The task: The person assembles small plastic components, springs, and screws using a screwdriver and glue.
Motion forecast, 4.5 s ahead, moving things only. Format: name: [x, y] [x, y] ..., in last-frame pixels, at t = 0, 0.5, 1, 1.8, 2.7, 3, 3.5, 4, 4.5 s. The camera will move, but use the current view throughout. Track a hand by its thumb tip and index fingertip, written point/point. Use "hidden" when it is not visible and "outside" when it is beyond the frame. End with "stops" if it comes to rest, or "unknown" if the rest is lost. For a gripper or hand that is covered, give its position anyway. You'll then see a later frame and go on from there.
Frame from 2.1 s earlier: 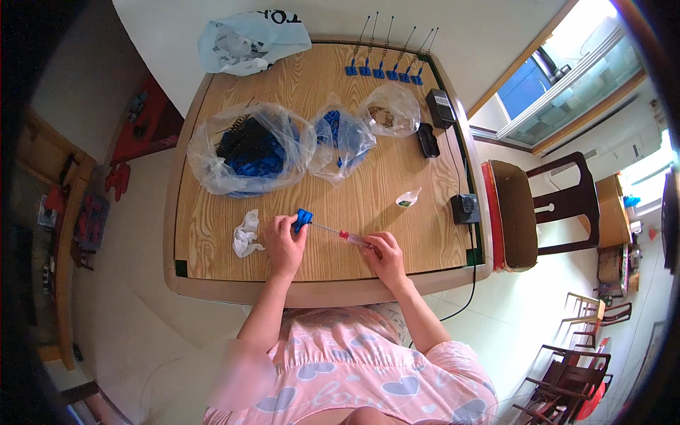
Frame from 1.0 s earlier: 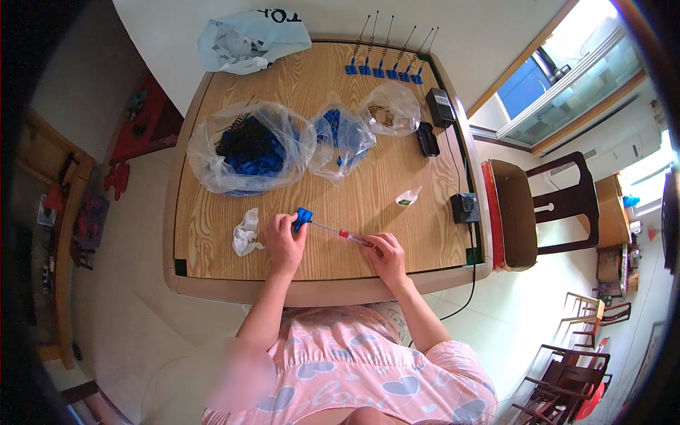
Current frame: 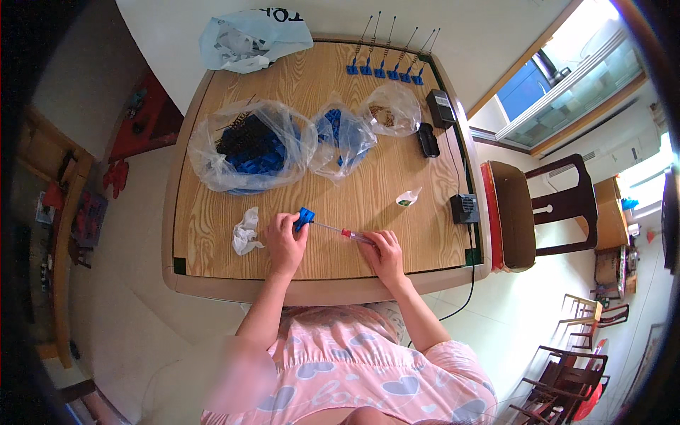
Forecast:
blue plastic base: [305, 217] [306, 217] [305, 218] [305, 217] [309, 215] [309, 216] [323, 237] [311, 247] [308, 250]
screwdriver with red and clear handle: [346, 233] [347, 235] [347, 233] [346, 234] [346, 238] [351, 249] [376, 220] stops
left hand: [306, 225]/[297, 216] [308, 227]/[299, 218] [308, 227]/[299, 218] [308, 228]/[299, 219] [310, 224]/[302, 214] [309, 223]/[303, 213] [316, 243]/[317, 228] [302, 246]/[300, 241] [296, 251]/[292, 246]
right hand: [364, 246]/[367, 234] [364, 247]/[366, 236] [363, 245]/[363, 232] [359, 245]/[351, 231] [356, 249]/[351, 236] [365, 261]/[359, 244] [366, 242]/[368, 220] [316, 257]/[320, 245] [307, 260]/[311, 237]

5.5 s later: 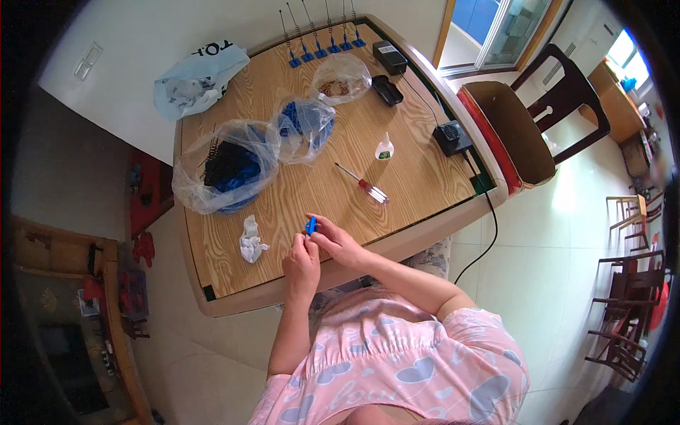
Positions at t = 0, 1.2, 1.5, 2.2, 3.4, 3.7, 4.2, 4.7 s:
blue plastic base: [311, 225] [315, 236] [325, 248] [309, 228] [320, 206] stops
left hand: [312, 237]/[308, 244] [331, 253]/[315, 253] [326, 258]/[321, 256] [315, 239]/[304, 225] [321, 214]/[311, 194] [320, 216]/[316, 196] [321, 215]/[315, 194] [324, 210]/[315, 192]
right hand: [313, 236]/[306, 218] [314, 235]/[306, 232] [321, 235]/[308, 243] [318, 209]/[311, 211] [335, 213]/[326, 198] [336, 213]/[327, 201] [335, 212]/[328, 200] [319, 200]/[320, 194]

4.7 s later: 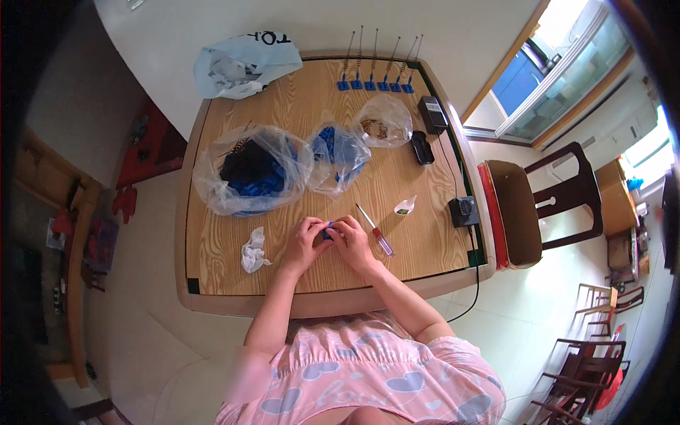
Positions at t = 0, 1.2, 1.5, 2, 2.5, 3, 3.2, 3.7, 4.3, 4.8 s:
blue plastic base: [328, 232] [328, 214] stops
screwdriver with red and clear handle: [376, 231] [373, 210] [379, 225] [381, 215] stops
black coiled spring antenna: hidden hidden hidden hidden hidden hidden hidden [268, 139] [278, 118] [362, 231]
left hand: [330, 242]/[327, 223] [287, 207]/[284, 195] [263, 184]/[262, 182] [291, 227]/[291, 226] [292, 237]/[291, 234] stops
right hand: [330, 232]/[331, 226] [371, 229]/[370, 222] [368, 243]/[366, 237] [371, 234]/[369, 222] [310, 192]/[308, 186] [279, 163]/[278, 162] [274, 162]/[273, 159] [280, 151]/[277, 150] [280, 144]/[283, 139] [364, 249]/[368, 245]

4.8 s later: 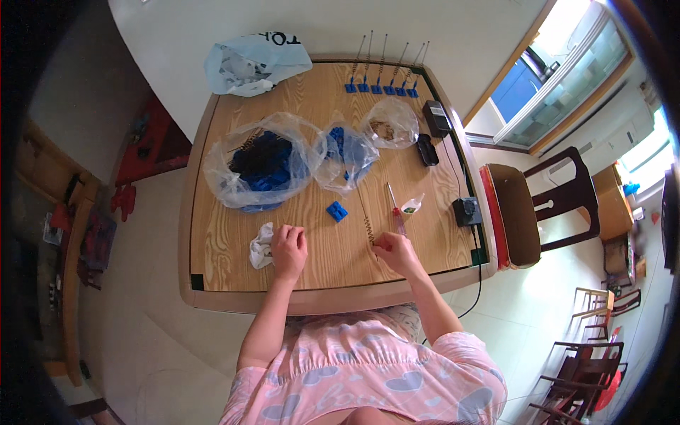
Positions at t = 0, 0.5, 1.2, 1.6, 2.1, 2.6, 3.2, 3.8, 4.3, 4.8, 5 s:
left hand: [302, 234]/[302, 230] [300, 233]/[300, 230] [300, 233]/[299, 231] [302, 234]/[300, 231] [300, 234]/[299, 231] [301, 234]/[299, 231] [301, 235]/[300, 232] [301, 234]/[300, 232] [325, 261]/[329, 248] [320, 257]/[320, 254] [299, 255]/[296, 252]
right hand: [371, 247]/[375, 243] [378, 253]/[384, 251] [356, 161]/[355, 160] [345, 155]/[342, 152] [323, 178]/[315, 169] [341, 146]/[339, 145] [341, 144]/[341, 144] [334, 212]/[335, 207] [330, 255]/[329, 251] stops

